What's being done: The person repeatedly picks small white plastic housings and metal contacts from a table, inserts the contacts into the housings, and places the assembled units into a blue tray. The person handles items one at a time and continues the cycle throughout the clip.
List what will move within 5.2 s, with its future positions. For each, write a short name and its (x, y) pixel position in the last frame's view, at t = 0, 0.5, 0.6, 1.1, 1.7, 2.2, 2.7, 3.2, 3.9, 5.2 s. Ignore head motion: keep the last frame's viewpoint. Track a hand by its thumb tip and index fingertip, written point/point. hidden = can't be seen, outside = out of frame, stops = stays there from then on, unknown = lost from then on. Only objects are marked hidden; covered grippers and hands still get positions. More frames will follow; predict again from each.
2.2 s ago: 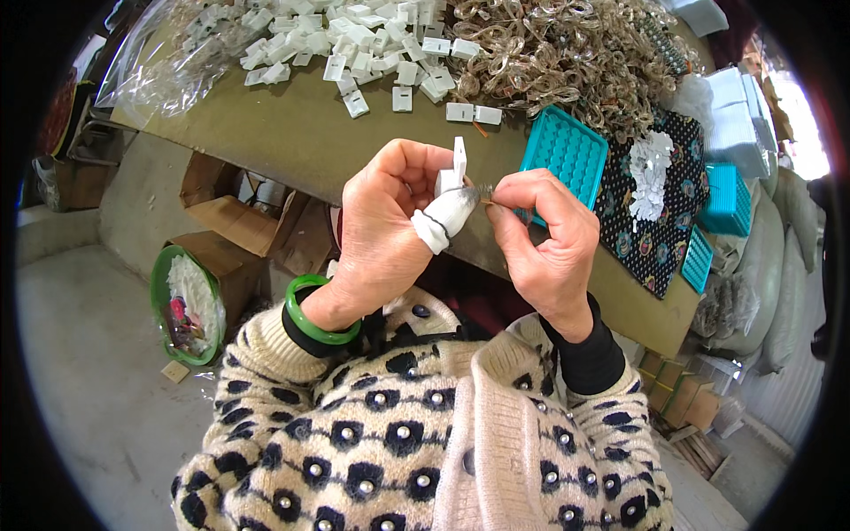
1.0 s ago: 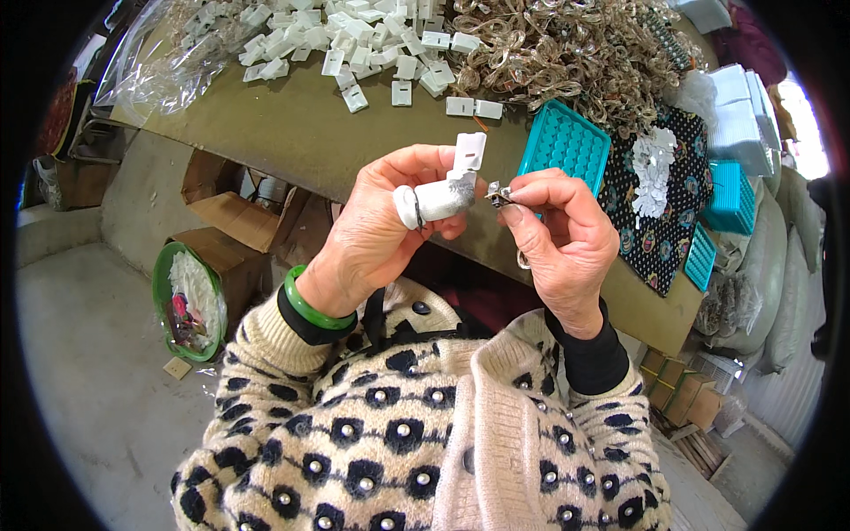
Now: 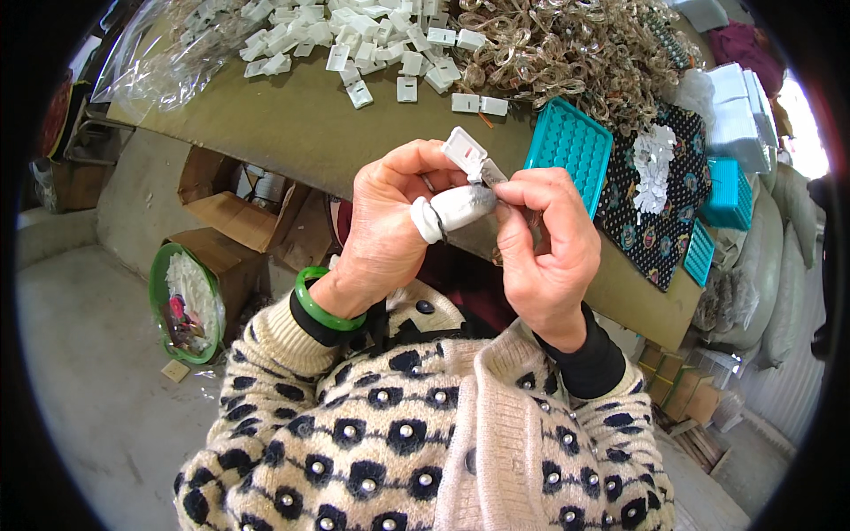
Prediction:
white hinged plastic housing: (474, 158) (471, 151) (471, 153) (462, 147) (458, 176) (449, 161) (471, 164) (469, 185) (479, 200) (513, 177)
coiled light wire with metal contact: (518, 239) (512, 226) (510, 228) (509, 214) (506, 214) (478, 240) (481, 194) (474, 210) (485, 245) (506, 199)
silver button battery: hidden hidden hidden hidden hidden hidden hidden hidden (551, 167) (514, 192)
left hand: (475, 199)/(466, 160) (474, 171)/(471, 153) (463, 164)/(477, 155) (467, 167)/(461, 133) (464, 192)/(443, 150) (430, 166)/(454, 145) (461, 191)/(465, 162) (460, 215)/(465, 181) (486, 213)/(481, 195) (508, 210)/(507, 172)
right hand: (506, 202)/(506, 188) (508, 186)/(520, 176) (502, 184)/(515, 175) (494, 199)/(503, 193) (493, 197)/(498, 192) (476, 198)/(480, 198) (486, 189)/(482, 172) (495, 206)/(495, 189) (552, 170)/(559, 168) (529, 201)/(523, 185)

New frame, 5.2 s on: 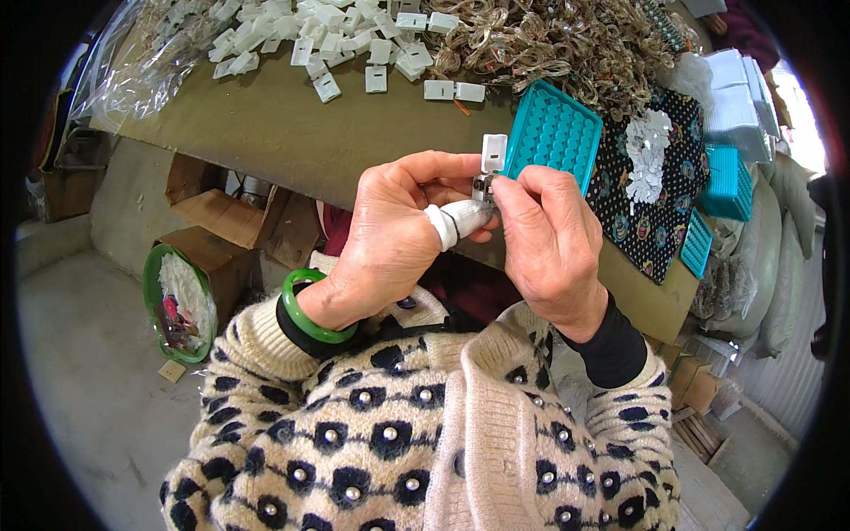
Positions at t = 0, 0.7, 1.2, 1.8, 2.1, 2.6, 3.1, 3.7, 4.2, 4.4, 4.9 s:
white hinged plastic housing: (490, 169) (465, 174) (483, 156) (499, 159) (498, 165) (492, 178) (492, 194) (490, 204) (461, 216) (478, 193) (479, 200)
coiled light wire with metal contact: (483, 192) (464, 229) (471, 235) (477, 240) (471, 244) (462, 264) (474, 261) (482, 257) (511, 260) (522, 261) (488, 236)
silver button battery: (515, 186) (515, 186) (512, 178) (514, 168) (496, 183) hidden hidden hidden hidden hidden hidden
left hand: (484, 204)/(484, 162) (461, 197)/(461, 178) (449, 170)/(478, 143) (472, 175)/(488, 153) (469, 181)/(486, 162) (468, 199)/(482, 178) (454, 195)/(478, 177) (467, 192)/(472, 182) (459, 189)/(456, 184) (444, 185)/(457, 167) (466, 201)/(470, 179)
right hand: (509, 193)/(499, 177) (533, 189)/(532, 175) (527, 191)/(518, 176) (518, 167)/(530, 156) (505, 186)/(513, 176) (496, 190)/(497, 130) (507, 175)/(514, 162) (474, 207)/(486, 168) (447, 226)/(485, 161) (506, 254)/(543, 203) (625, 210)/(630, 200)

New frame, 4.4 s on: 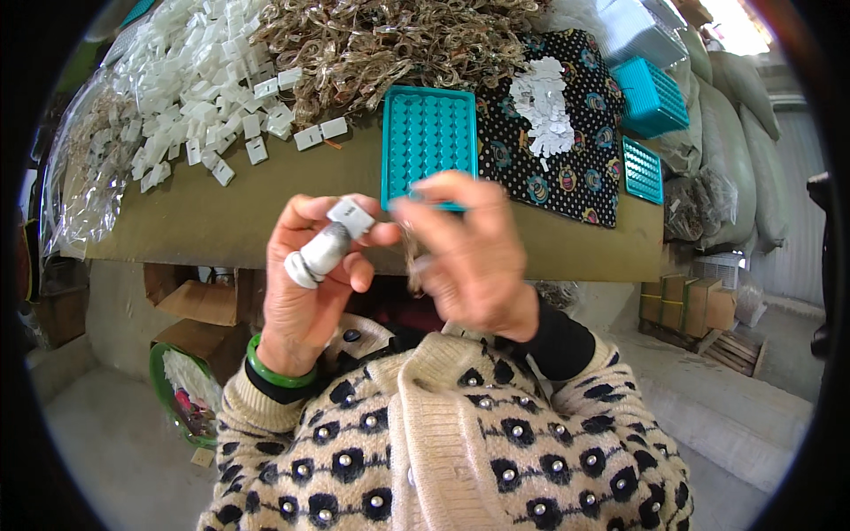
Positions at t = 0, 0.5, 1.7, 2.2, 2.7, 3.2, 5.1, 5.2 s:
white hinged plastic housing: (351, 218) (357, 223) (370, 227) (382, 224) (327, 221) hidden hidden hidden
white hinged plastic housing: (320, 133) (320, 133) (320, 133) (320, 133) (320, 135) (331, 153) (283, 169) (280, 168)
coiled light wire with metal contact: (414, 263) (376, 252) (376, 267) hidden hidden hidden hidden hidden
small white insulating tab: hidden (540, 156) (392, 214) (402, 215) hidden hidden hidden hidden
left hand: (314, 224)/(327, 203) (343, 230)/(345, 208) (334, 225)/(360, 199) (346, 222)/(369, 198) (304, 209)/(322, 186) (307, 186)/(315, 173) (278, 181)/(292, 170) (274, 180)/(289, 168)
right hand: (406, 260)/(408, 203) (544, 169)/(545, 157) (393, 220)/(395, 211) (404, 218)/(406, 211) (353, 155)/(347, 143) (347, 153)/(346, 138) (337, 30)/(331, 37) (342, 37)/(336, 42)

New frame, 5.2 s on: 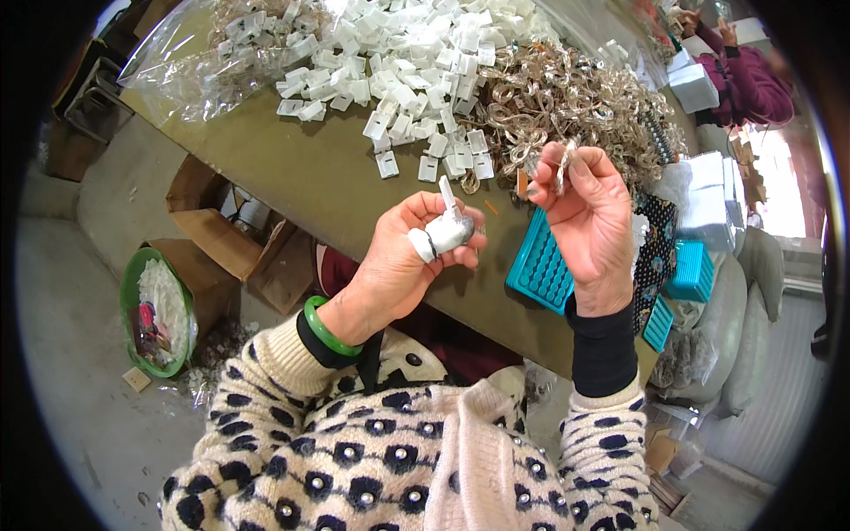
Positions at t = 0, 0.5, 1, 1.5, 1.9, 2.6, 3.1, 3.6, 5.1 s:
white hinged plastic housing: hidden hidden (448, 240) hidden hidden (456, 258) (467, 261) (463, 256) hidden
white hinged plastic housing: (449, 200) (457, 205) (476, 222) (472, 222) (465, 225) (495, 249) (521, 249) (510, 245) (479, 230)
coiled light wire with metal contact: (552, 169) (529, 238) (544, 271) (509, 255) (526, 275) (517, 323) (529, 331) (505, 267) (488, 293)
empty teal plastic tray: (545, 262) (545, 262) (545, 262) (545, 262) (545, 262) (545, 262) (545, 262) (545, 262) (566, 254)
left hand: (457, 215)/(462, 208) (463, 227)/(458, 212) (476, 237)/(465, 224) (481, 243)/(462, 225) (472, 246)/(464, 233) (475, 258)/(492, 225) (492, 276)/(502, 240) (497, 270)/(492, 242) (455, 251)/(471, 214)
right hand: (584, 157)/(575, 155) (538, 251)/(543, 223) (538, 254)/(540, 239) (515, 261)/(521, 257) (516, 274)/(528, 270) (522, 270)/(525, 258) (522, 274)/(522, 266) (515, 281)/(519, 274) (524, 293)/(537, 283)

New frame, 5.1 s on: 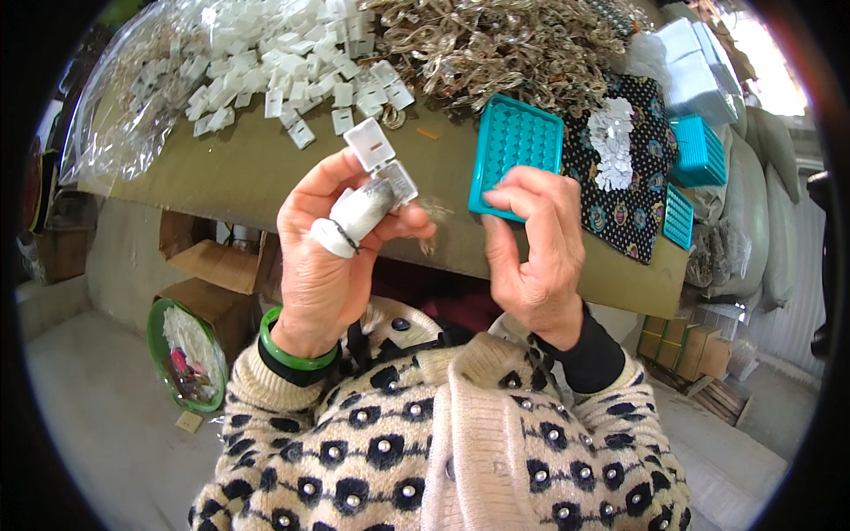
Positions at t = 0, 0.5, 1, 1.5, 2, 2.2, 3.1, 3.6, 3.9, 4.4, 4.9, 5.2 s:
white hinged plastic housing: hidden hidden hidden hidden hidden hidden (408, 188) (417, 187) (419, 186) (423, 191) (427, 195) (425, 204)
white hinged plastic housing: (381, 162) (400, 162) (398, 159) (386, 161) (393, 165) (400, 165) (452, 172) (463, 169) (456, 190) (461, 173) (480, 168) (478, 172)
coiled light wire with metal contact: (428, 228) (434, 222) (430, 219) (422, 220) (432, 221) (439, 219) (454, 239) (456, 228) (462, 224) (460, 229) (459, 240) (460, 246)
empty teal plastic tray: (517, 155) (523, 161) (663, 189) (674, 217) stops
silver button battery: hidden hidden hidden hidden hidden hidden hidden (541, 138) (538, 136) (534, 142) (487, 188) (474, 188)
left hand: (366, 194)/(382, 149) (378, 186)/(393, 156) (375, 185)/(387, 158) (362, 191)/(372, 159) (364, 194)/(380, 163) (366, 197)/(383, 164) (424, 184)/(442, 166) (445, 189)/(455, 161) (449, 189)/(452, 177) (451, 187)/(456, 161) (473, 193)/(471, 158) (473, 201)/(473, 168)
right hand: (488, 216)/(494, 200) (511, 224)/(521, 229) (689, 242)/(694, 237) (680, 243)/(684, 246) (663, 198)/(663, 204) (664, 191)/(667, 204) (562, 137)/(566, 133) (551, 142)/(548, 133) (549, 140)/(544, 132) (545, 144)/(549, 138) (494, 196)/(502, 184) (492, 191)/(488, 178)

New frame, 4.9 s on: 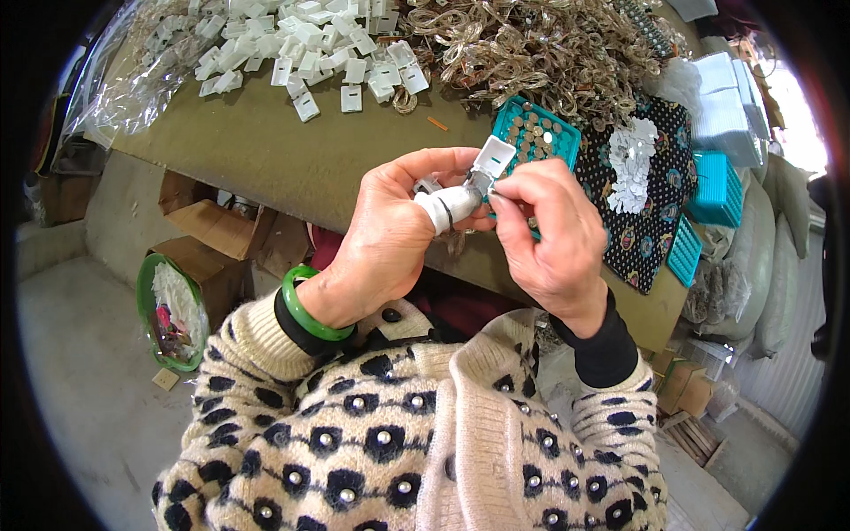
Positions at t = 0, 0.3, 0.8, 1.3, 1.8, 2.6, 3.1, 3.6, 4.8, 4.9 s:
white hinged plastic housing: (428, 187) (425, 196) (422, 198) (424, 190) hidden hidden (405, 213) (423, 196) hidden hidden
white hinged plastic housing: (489, 167) (486, 171) (484, 174) (473, 178) (477, 167) (479, 178) (483, 194) (490, 192) (471, 226) (475, 228)
coiled light wire with metal contact: (454, 240) (455, 246) (453, 246) (463, 236) (454, 241) (459, 257) (465, 249) (463, 258) (453, 292) (453, 292)
silver button battery: hidden hidden hidden hidden (550, 155) (480, 195) hidden hidden hidden hidden
left hand: (477, 193)/(481, 155) (476, 201)/(481, 166) (472, 210)/(478, 171) (460, 196)/(468, 180) (434, 180)/(467, 155) (440, 196)/(464, 174) (450, 214)/(465, 196) (450, 193)/(465, 180) (450, 201)/(443, 217) (455, 204)/(446, 221)
right hand: (499, 200)/(509, 188) (498, 194)/(496, 179) (494, 193)/(494, 181) (551, 176)/(549, 166) (561, 162)/(564, 152) (489, 194)/(498, 184) (486, 215)/(491, 168) (509, 176)/(509, 149) (442, 232)/(470, 193) (442, 236)/(473, 200)

